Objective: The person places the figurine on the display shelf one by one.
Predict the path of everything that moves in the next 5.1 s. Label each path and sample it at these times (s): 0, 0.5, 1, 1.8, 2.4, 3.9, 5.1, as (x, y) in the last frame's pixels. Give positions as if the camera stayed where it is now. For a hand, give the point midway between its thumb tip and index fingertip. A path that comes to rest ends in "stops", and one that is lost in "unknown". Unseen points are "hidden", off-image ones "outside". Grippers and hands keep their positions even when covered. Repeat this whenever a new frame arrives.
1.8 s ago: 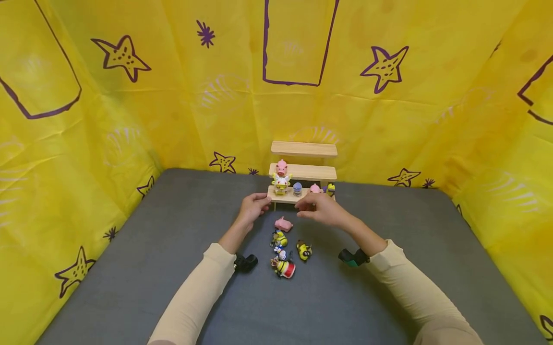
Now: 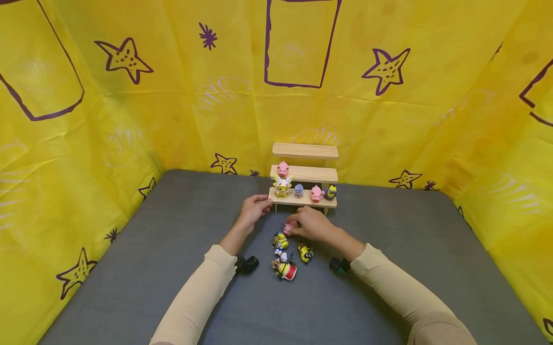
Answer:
pink pig figurine: (290, 228) (292, 227) (299, 208) (310, 174) (307, 169) (299, 169) (299, 169)
right hand: (283, 230) (288, 228) (295, 209) (306, 175) (303, 170) (297, 166) (301, 240)

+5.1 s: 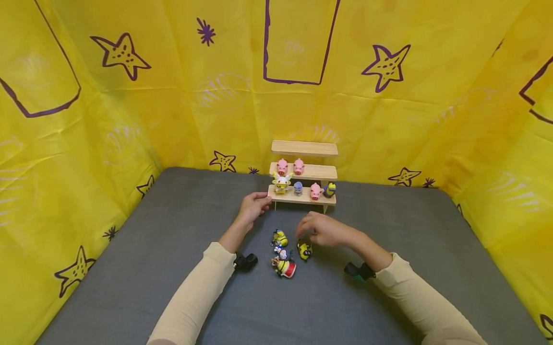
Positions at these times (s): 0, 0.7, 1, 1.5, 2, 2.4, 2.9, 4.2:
yellow and black minion figurine: (304, 250) (309, 254) (314, 258) (318, 264) (314, 255) (311, 241) (311, 240) (318, 190)
right hand: (301, 237) (304, 258) (312, 263) (314, 269) (311, 259) (307, 244) (307, 241) (317, 190)

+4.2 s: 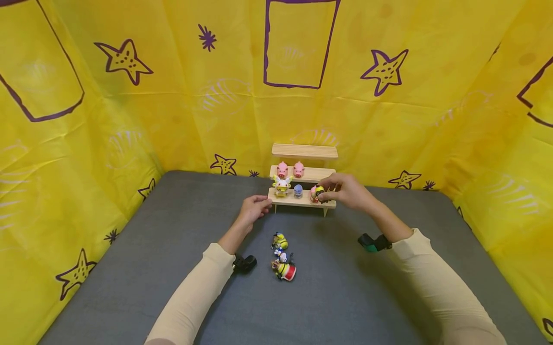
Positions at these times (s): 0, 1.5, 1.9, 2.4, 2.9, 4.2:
yellow and black minion figurine: (318, 193) (319, 168) stops
right hand: (317, 192) (317, 164) (317, 166) (325, 163) (326, 173) (277, 244)

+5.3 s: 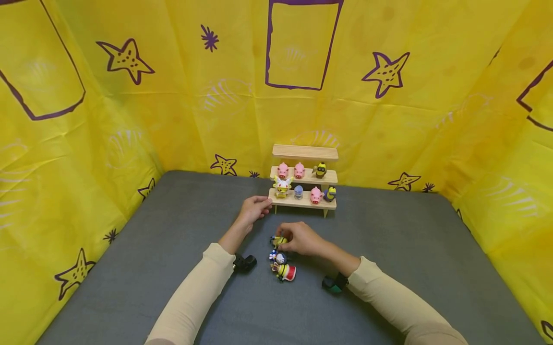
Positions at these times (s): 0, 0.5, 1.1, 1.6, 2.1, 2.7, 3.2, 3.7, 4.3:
yellow and gray minion figurine: (280, 241) (283, 239) (292, 223) (301, 203) (303, 175) (292, 156) (287, 146) (283, 146) (282, 146)
right hand: (275, 245) (278, 242) (289, 223) (298, 203) (300, 175) (289, 151) (281, 141) (278, 141) (275, 144)

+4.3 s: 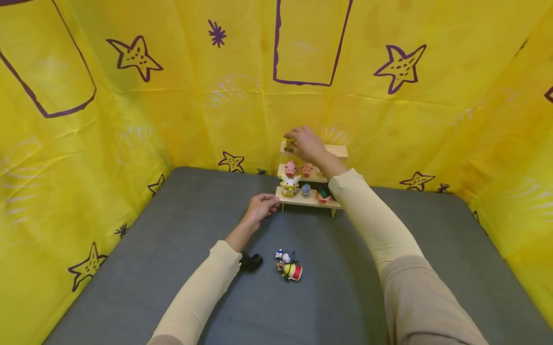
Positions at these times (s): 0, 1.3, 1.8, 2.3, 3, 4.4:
right hand: (283, 142) (286, 160) (295, 214) (287, 252) (283, 263) (286, 255)

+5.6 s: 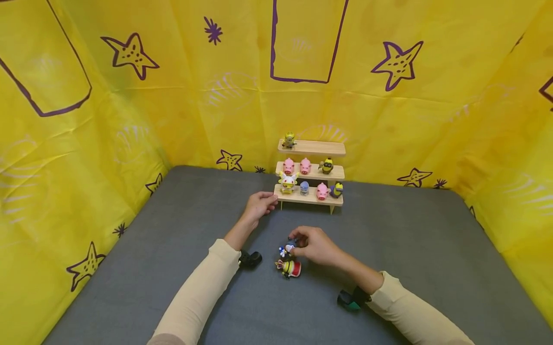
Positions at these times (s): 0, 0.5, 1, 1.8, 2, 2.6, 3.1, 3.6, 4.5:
blue and white figurine: (289, 248) (292, 241) (299, 227) (312, 197) (315, 187) (317, 164) (317, 147) (313, 139) (308, 140)
right hand: (286, 249) (290, 241) (298, 226) (312, 196) (315, 186) (316, 162) (315, 147) (309, 140) (306, 137)

